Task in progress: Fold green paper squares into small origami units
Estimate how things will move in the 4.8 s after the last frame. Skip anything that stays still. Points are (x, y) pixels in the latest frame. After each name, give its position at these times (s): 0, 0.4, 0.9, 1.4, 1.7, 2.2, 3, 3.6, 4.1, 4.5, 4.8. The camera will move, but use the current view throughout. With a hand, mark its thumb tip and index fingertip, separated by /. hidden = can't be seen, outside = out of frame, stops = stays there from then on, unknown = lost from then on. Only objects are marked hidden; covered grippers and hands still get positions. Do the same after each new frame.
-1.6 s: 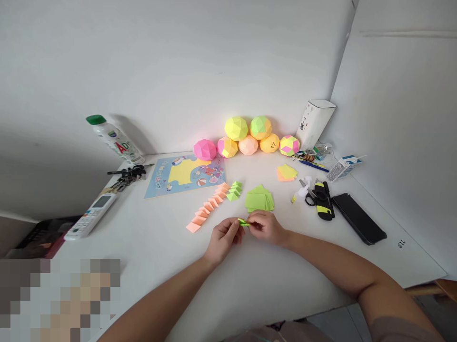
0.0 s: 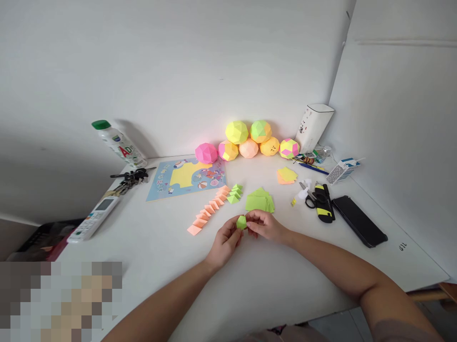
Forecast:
left hand: (243, 227)/(246, 218) (244, 227)/(245, 219) (245, 231)/(248, 222) (245, 232)/(249, 223) (245, 232)/(248, 223) (244, 233)/(246, 222) (242, 226)/(240, 229) (244, 225)/(240, 232) (240, 222)/(241, 231) stops
right hand: (246, 224)/(245, 223) (245, 232)/(247, 233) (249, 234)/(250, 234) (251, 234)/(253, 233) (251, 234)/(253, 234) (249, 236)/(253, 235) (246, 229)/(251, 232) (248, 229)/(249, 228) (249, 231)/(242, 231) (246, 233)/(243, 235) (246, 231)/(246, 231)

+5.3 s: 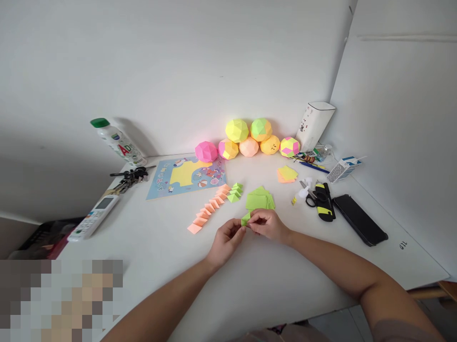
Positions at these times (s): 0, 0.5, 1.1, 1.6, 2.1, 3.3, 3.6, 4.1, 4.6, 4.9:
left hand: (245, 228)/(246, 228) (246, 227)/(243, 232) (245, 229)/(243, 233) (246, 229)/(241, 235) (247, 229)/(240, 237) (241, 223)/(238, 238) (238, 221)/(239, 239) (238, 220)/(242, 222) (240, 221)/(245, 219) (241, 221)/(245, 217)
right hand: (248, 225)/(250, 227) (247, 226)/(251, 216) (248, 227)/(250, 229) (249, 232)/(251, 232) (251, 232)/(252, 231) (251, 228)/(244, 225) (250, 227)/(244, 220) (249, 224)/(248, 231) (250, 219)/(243, 219) (251, 218)/(244, 216)

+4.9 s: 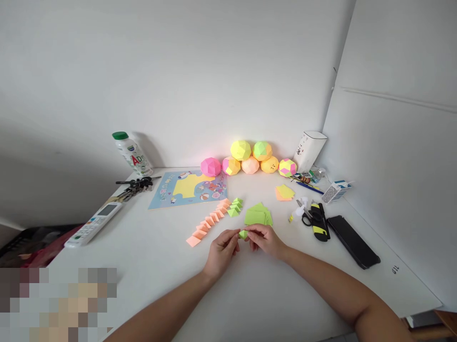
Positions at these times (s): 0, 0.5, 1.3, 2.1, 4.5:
small folded green origami unit: (243, 234) (242, 234) (243, 228) (236, 221) (231, 214)
left hand: (240, 235)/(243, 233) (238, 234)/(240, 232) (255, 268)/(255, 242) stops
right hand: (249, 234)/(243, 231) (248, 235)/(243, 235) (248, 228)/(248, 230) (242, 219)/(241, 222) unknown

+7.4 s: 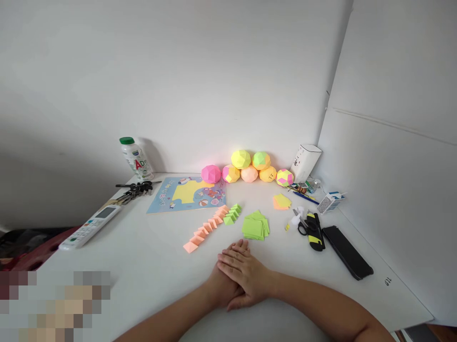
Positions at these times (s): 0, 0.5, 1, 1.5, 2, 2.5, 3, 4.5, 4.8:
green paper square: (253, 227) (252, 226) (249, 228) (245, 245) (239, 243) (243, 243) (238, 241) (241, 244) (241, 244)
right hand: (225, 311)/(217, 265) (249, 237)/(249, 225) (251, 234)/(248, 231) (248, 240)/(252, 249) (243, 244)/(247, 250) (245, 241)/(244, 242) (241, 250)/(241, 250) (242, 243)/(240, 245) (242, 244)/(239, 245)

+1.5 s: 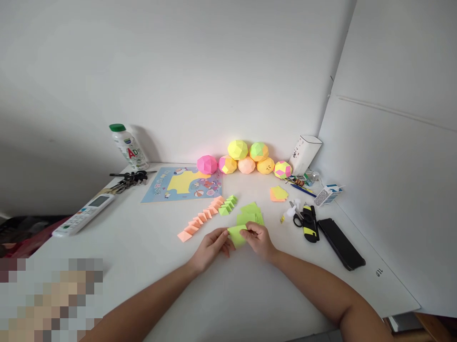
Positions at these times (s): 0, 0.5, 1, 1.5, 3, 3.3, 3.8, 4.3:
left hand: (229, 233)/(235, 238) (230, 228)/(226, 237) (230, 227)/(229, 230) (234, 234)/(230, 237) (234, 237)/(233, 239) stops
right hand: (242, 231)/(246, 239) (237, 234)/(241, 240) (240, 232)/(239, 233) (235, 240)/(235, 240) (236, 234)/(234, 235) stops

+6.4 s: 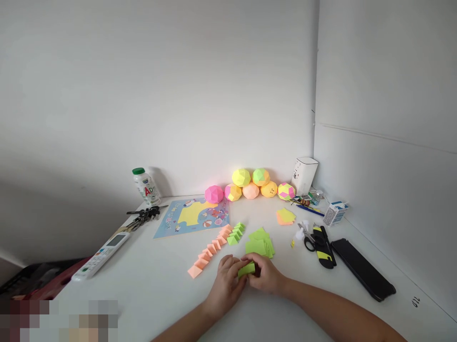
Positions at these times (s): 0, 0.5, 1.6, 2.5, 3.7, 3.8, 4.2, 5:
left hand: (243, 275)/(251, 265) (240, 271)/(246, 264) (238, 274)/(244, 262) (242, 266)/(244, 259) (242, 264)/(248, 266) (243, 266)/(248, 265) stops
right hand: (250, 278)/(241, 262) (250, 273)/(244, 257) (249, 270)/(245, 260) (248, 266)/(246, 259) (247, 269)/(245, 272) (246, 269)/(242, 271) (244, 270)/(239, 270) (246, 269)/(241, 266)

